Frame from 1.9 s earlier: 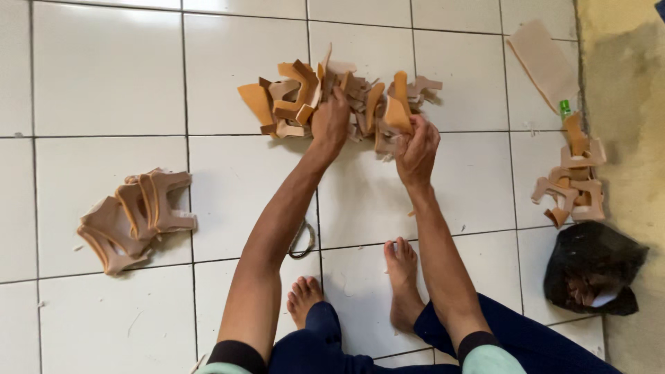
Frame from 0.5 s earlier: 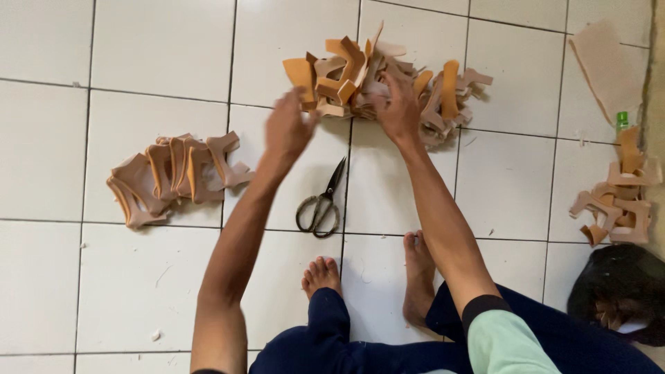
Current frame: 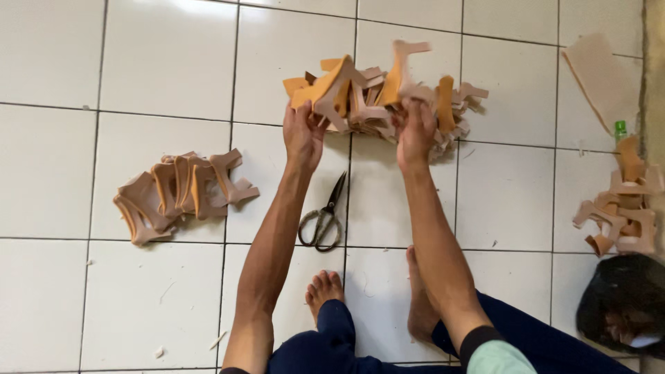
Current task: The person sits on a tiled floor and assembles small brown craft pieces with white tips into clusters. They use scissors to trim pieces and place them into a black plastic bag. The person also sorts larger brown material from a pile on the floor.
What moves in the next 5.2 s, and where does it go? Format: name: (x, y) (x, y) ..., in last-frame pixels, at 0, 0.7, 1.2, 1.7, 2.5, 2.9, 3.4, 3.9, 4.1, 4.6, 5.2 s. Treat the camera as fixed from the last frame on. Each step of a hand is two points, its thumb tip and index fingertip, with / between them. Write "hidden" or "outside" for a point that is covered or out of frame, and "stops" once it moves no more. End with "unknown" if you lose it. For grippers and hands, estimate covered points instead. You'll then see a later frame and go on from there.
tan and orange cutout piece: (328, 93) (280, 150) (211, 179) (213, 189) (213, 189) hidden hidden hidden hidden hidden hidden
tan and orange cutout piece: (403, 75) (290, 143) (232, 182) (237, 186) stops
tan and orange cutout piece: hidden hidden hidden (373, 83) (371, 83) (244, 169) (175, 178) (185, 192) stops
tan and orange cutout piece: hidden hidden hidden hidden hidden hidden hidden (437, 87) (415, 111) (294, 139) (206, 175)
left hand: (309, 102)/(308, 89) (275, 159)/(274, 143) (214, 186)/(198, 185) (309, 138)/(301, 129) (307, 106)/(314, 103) (251, 168)/(256, 167) (193, 165)/(161, 157) (376, 122)/(371, 110) (381, 120)/(375, 112) (290, 163)/(280, 154) (243, 151)/(226, 144)
right hand: (405, 101)/(399, 102) (309, 166)/(308, 163) (305, 181)/(309, 169) (341, 104)/(349, 98) (365, 107)/(372, 100) (291, 181)/(295, 163) (367, 118)/(370, 99) (418, 119)/(427, 100) (408, 140)/(415, 124) (317, 183)/(318, 158) (343, 154)/(348, 138)

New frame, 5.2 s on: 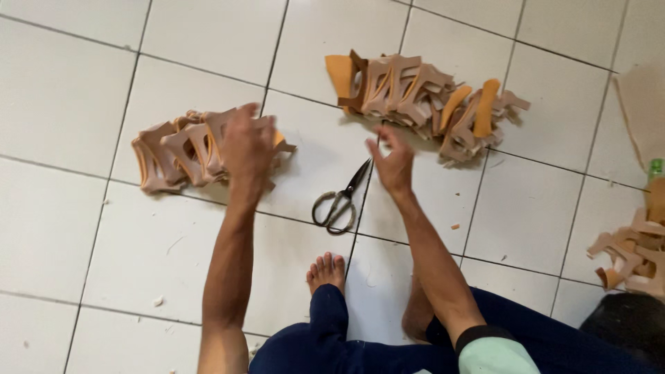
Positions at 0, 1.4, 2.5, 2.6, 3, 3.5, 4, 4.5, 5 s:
loose bunch of tan and orange cutouts: (426, 102) (426, 102) (431, 131) (467, 111) outside (598, 247) (576, 221) stops
orange U-shaped scrap: hidden hidden hidden hidden (426, 130) (426, 130) (483, 171) hidden hidden
left hand: (271, 120)/(255, 110) (234, 150)/(207, 130) (407, 138)/(396, 128) (439, 119)/(431, 101) (655, 223)/(630, 188) (493, 223)/(492, 200) (442, 172)/(437, 162) (468, 220)/(473, 201) (151, 124)/(92, 118)
right hand: (368, 142)/(376, 127) (291, 190)/(293, 173) (419, 149)/(423, 128) (460, 132)/(473, 102) outside (567, 272)/(585, 277) (453, 289)/(473, 285) (468, 288)/(489, 286) (513, 252)/(521, 236)

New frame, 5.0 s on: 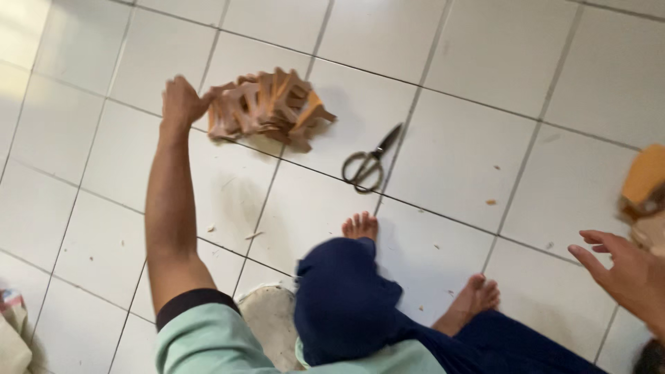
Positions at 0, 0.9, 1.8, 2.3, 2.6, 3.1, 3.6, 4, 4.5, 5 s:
black metal scissors: (372, 160) (363, 147) (355, 146) (383, 170) (357, 188) (312, 237) (325, 202) (370, 117) outside hidden
worn gray seat cushion: (270, 327) (270, 327) (270, 327) (270, 327) (270, 327) (279, 294) (273, 201) (297, 140) outside outside
nested stack of tan cutouts: (270, 109) (291, 112) (343, 133) (228, 171) (177, 340) (239, 303) (255, 140) (232, 68) (170, 46) outside
left hand: (223, 87)/(184, 80) (241, 91)/(237, 109) (339, 138)/(321, 125) (222, 185)/(227, 185) (173, 347)/(177, 346) (233, 316)/(235, 326) (249, 144)/(242, 150) (228, 93)/(221, 89) (208, 108)/(155, 110) outside
right hand: (566, 248)/(583, 233) (368, 137)/(368, 135) (350, 136)/(346, 136) (379, 155)/(377, 155) (355, 184)/(357, 180) (318, 249)/(326, 247) (313, 228)/(330, 217) (339, 133)/(351, 141) (595, 49)/(572, 36) (480, 333)/(471, 329)

